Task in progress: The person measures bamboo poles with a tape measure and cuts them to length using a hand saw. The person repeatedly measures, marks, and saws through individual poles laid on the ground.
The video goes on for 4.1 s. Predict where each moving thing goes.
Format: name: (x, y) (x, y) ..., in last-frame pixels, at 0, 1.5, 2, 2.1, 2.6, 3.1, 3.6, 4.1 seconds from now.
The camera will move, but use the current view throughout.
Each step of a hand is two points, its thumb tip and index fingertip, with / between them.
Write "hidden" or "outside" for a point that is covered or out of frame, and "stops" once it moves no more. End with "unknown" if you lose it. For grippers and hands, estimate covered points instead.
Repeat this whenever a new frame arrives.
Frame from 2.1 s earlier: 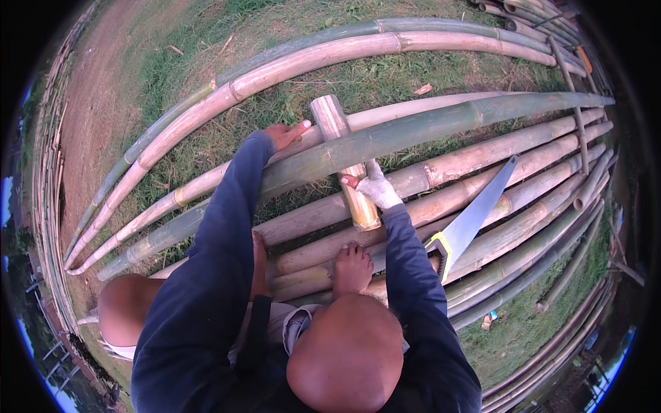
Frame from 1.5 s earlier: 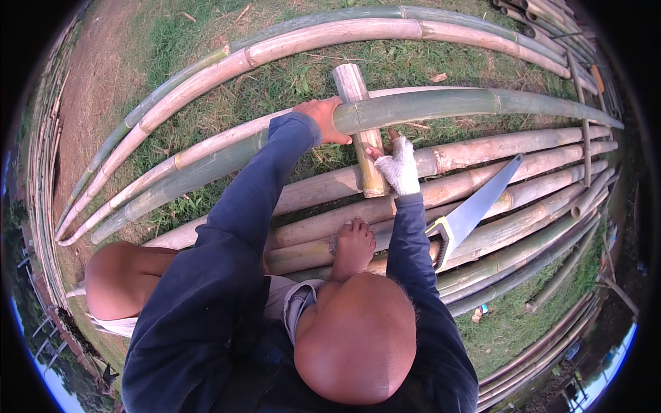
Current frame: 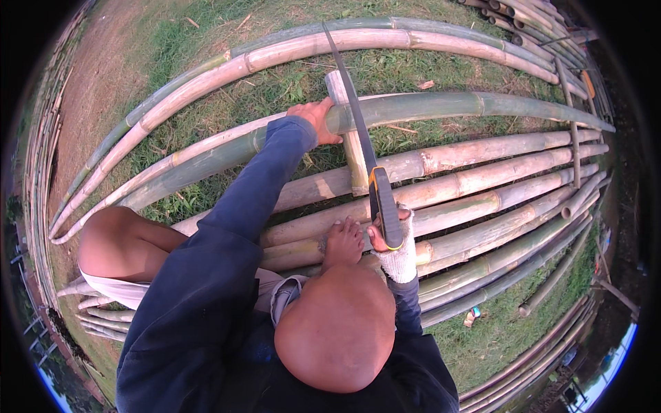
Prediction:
hand saw with black and yellow handle: (366, 148) (361, 181) (364, 170) (353, 130) (353, 120) (354, 142) (362, 155) (363, 181)
right hand: (368, 228)/(381, 214) (367, 238)/(375, 217) (364, 241)/(378, 212) (360, 211)/(375, 180) (364, 202)/(376, 175) (362, 222)/(377, 190) (365, 228)/(374, 201) (367, 243)/(376, 218)

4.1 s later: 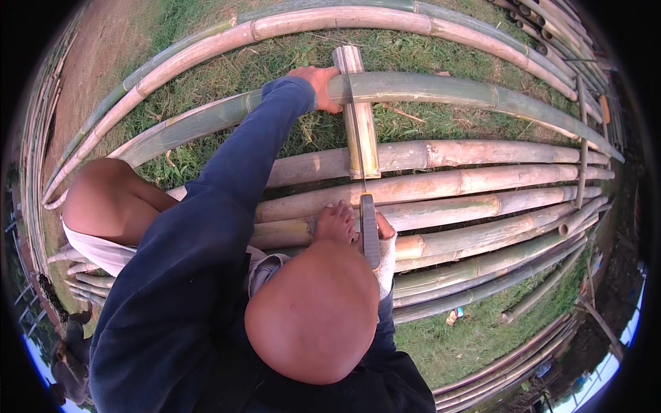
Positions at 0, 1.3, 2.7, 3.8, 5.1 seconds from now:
hand saw with black and yellow handle: (362, 165) (358, 136) (357, 123) (361, 186) (356, 180)
long green bamboo pole: (370, 87) (368, 85) (369, 82) (367, 79) (367, 72)
left hand: (337, 111)/(333, 75) (340, 110)/(337, 72) (340, 107)/(340, 69) (337, 103)/(338, 62) (335, 98)/(333, 59)
right hand: (358, 233)/(371, 207) (350, 218)/(363, 196) (353, 211)/(367, 184) (356, 250)/(365, 230) (352, 253)/(360, 232)

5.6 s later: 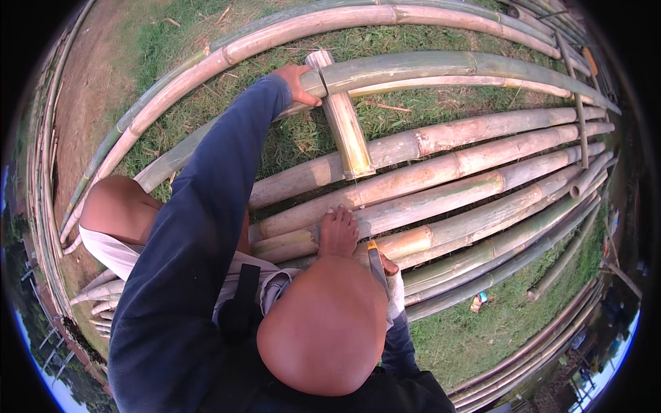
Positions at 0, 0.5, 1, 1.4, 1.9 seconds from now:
hand saw with black and yellow handle: (362, 210) (367, 216) (361, 213) (355, 190) (362, 211)
right hand: (366, 261)/(369, 245) (367, 274)/(373, 257) (377, 284)/(377, 267) (362, 269)/(371, 249) (370, 266)/(375, 247)

